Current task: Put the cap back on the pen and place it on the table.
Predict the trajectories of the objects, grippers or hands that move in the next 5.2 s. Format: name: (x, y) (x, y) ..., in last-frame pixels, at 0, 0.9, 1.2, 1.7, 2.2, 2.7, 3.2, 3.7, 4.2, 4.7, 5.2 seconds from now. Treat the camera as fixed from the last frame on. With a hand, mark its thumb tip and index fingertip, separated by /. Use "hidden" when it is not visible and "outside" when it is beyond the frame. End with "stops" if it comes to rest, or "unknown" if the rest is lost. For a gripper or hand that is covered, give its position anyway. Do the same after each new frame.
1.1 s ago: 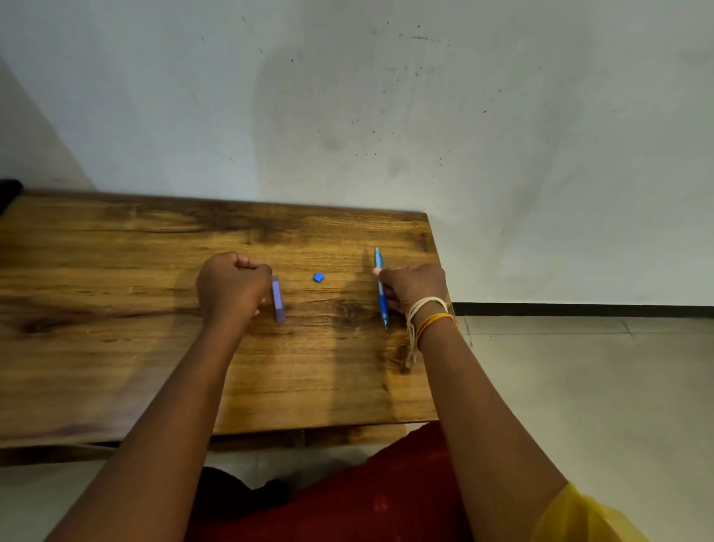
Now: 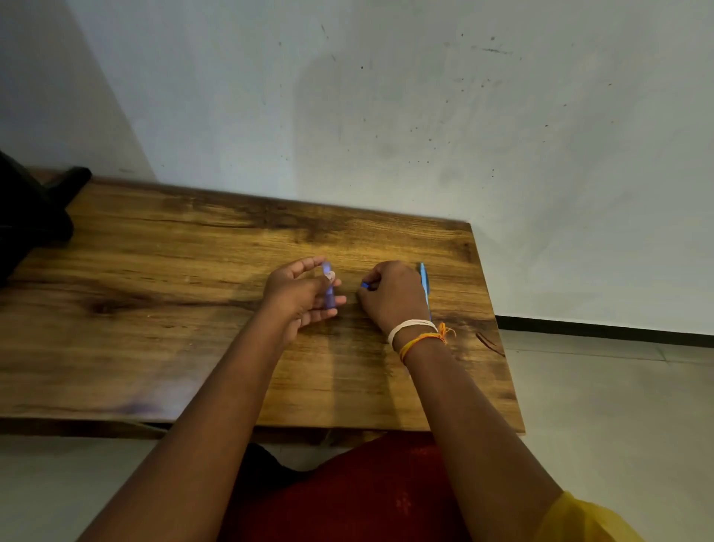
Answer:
translucent purple pen-like tube: (329, 286) (325, 280) (347, 279) (340, 274) (342, 273) (327, 257) (322, 260) (328, 258) (334, 256) (331, 261) (364, 289)
small blue cap: (365, 286) (358, 265) (367, 261) (362, 266) (364, 264) (363, 263) hidden hidden hidden (357, 263) (377, 267)
left hand: (334, 274)/(330, 259) (331, 257)/(329, 248) (354, 274)/(364, 261) (347, 269)/(349, 259) (347, 267)/(353, 264) (322, 249)/(331, 239) (321, 257)/(309, 237) (324, 257)/(306, 243) (330, 254)/(310, 243) (328, 259)/(306, 249) (366, 293)/(359, 296)
right hand: (365, 286)/(365, 283) (358, 263)/(360, 261) (366, 261)/(367, 257) (366, 265)/(364, 262) (365, 262)/(365, 258) (364, 259)/(367, 255) (358, 263)/(362, 260) (357, 262)/(360, 259) (361, 261)/(364, 258) (358, 265)/(355, 258) (380, 264)/(375, 263)

